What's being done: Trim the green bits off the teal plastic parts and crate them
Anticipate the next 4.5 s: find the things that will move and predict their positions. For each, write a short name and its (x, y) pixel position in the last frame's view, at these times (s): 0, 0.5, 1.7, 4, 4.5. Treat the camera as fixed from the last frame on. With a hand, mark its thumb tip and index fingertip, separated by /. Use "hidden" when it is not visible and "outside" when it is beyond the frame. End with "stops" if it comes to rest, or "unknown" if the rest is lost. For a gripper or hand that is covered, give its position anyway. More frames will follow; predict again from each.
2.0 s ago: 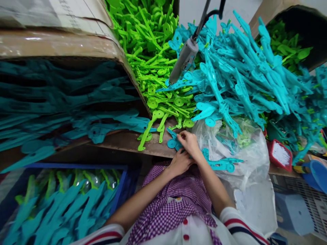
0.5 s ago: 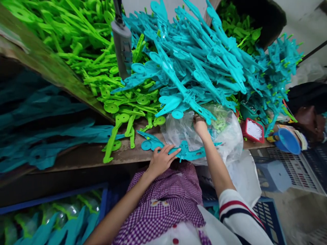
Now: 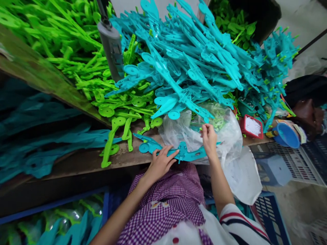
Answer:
teal plastic hanger body: (182, 151) (180, 151) (178, 145) (276, 63) hidden
small green plastic bit: (201, 129) (213, 138) hidden hidden hidden
left hand: (174, 159)/(179, 151) (202, 159)/(208, 150) (200, 153)/(202, 148) (166, 149)/(159, 143) (166, 144)/(163, 138)
right hand: (203, 126)/(202, 126) (216, 138)/(215, 135) (207, 143)/(204, 142) (291, 50)/(289, 60) (229, 119)/(225, 116)

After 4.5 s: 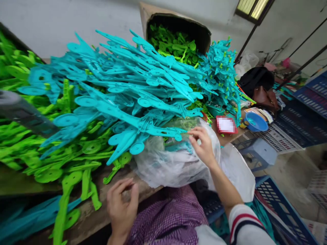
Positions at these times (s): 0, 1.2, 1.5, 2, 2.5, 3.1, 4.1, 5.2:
teal plastic hanger body: (145, 125) (156, 194) (163, 188) (157, 190) (159, 192) (167, 184) (167, 179) (163, 177)
small green plastic bit: hidden hidden hidden hidden (168, 139) (122, 187) hidden hidden
left hand: (137, 185)/(131, 180) (125, 213)/(136, 202) (130, 195)/(129, 195) (117, 199)/(94, 203) (152, 204)/(153, 192) (163, 192)/(163, 186) (163, 189)/(162, 183) (160, 188)/(159, 177)
right hand: (191, 137)/(188, 134) (151, 213)/(133, 203) (163, 162)/(159, 157) (167, 141)/(167, 139) (168, 140)/(169, 136) (121, 187)/(122, 184) (121, 188)/(121, 188) (170, 146)/(169, 145)

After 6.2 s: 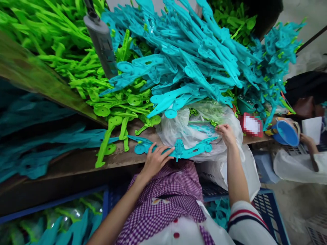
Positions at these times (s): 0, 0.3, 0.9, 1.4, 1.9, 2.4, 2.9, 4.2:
small green plastic bit: (215, 127) (214, 135) (209, 140) hidden hidden hidden hidden hidden
right hand: (220, 125)/(222, 125) (216, 135)/(216, 132) (211, 142)/(209, 141) (209, 143)/(208, 141) (207, 144)/(205, 142) (208, 142)/(206, 140) (206, 142)/(204, 142) (208, 141)/(207, 139)

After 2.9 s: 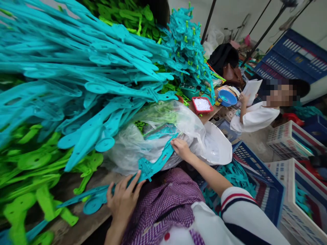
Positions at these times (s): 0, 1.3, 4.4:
teal plastic hanger body: (146, 168) (145, 169) (184, 39)
right hand: (172, 144)/(170, 146) (172, 143)/(171, 141) (186, 30)/(189, 28)

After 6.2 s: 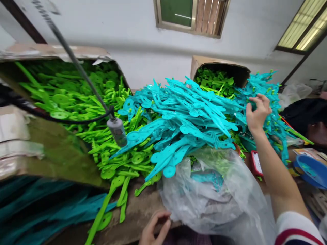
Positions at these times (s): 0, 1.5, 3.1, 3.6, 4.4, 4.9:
teal plastic hanger body: (192, 143) (192, 143) (189, 202) (190, 202) (187, 197) (188, 195)
left hand: (168, 222)/(168, 215) outside (148, 208)/(150, 210) (146, 211)/(149, 212) (140, 213)/(141, 207) (144, 210)/(144, 205)
right hand: (250, 105)/(250, 100) (199, 141)/(201, 130) unknown

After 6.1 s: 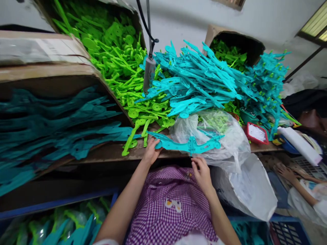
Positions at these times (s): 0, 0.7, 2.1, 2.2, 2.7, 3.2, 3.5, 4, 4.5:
small green plastic bit: hidden hidden hidden (201, 120) (166, 126) (159, 135) (160, 136) hidden hidden
right hand: (195, 163)/(191, 160) (194, 152)/(195, 143) (200, 121)/(201, 120) (201, 121)/(202, 121) (168, 125)/(168, 126) (160, 136)/(160, 137) (160, 135)/(161, 136) (158, 138)/(158, 138) (158, 142)/(158, 144)

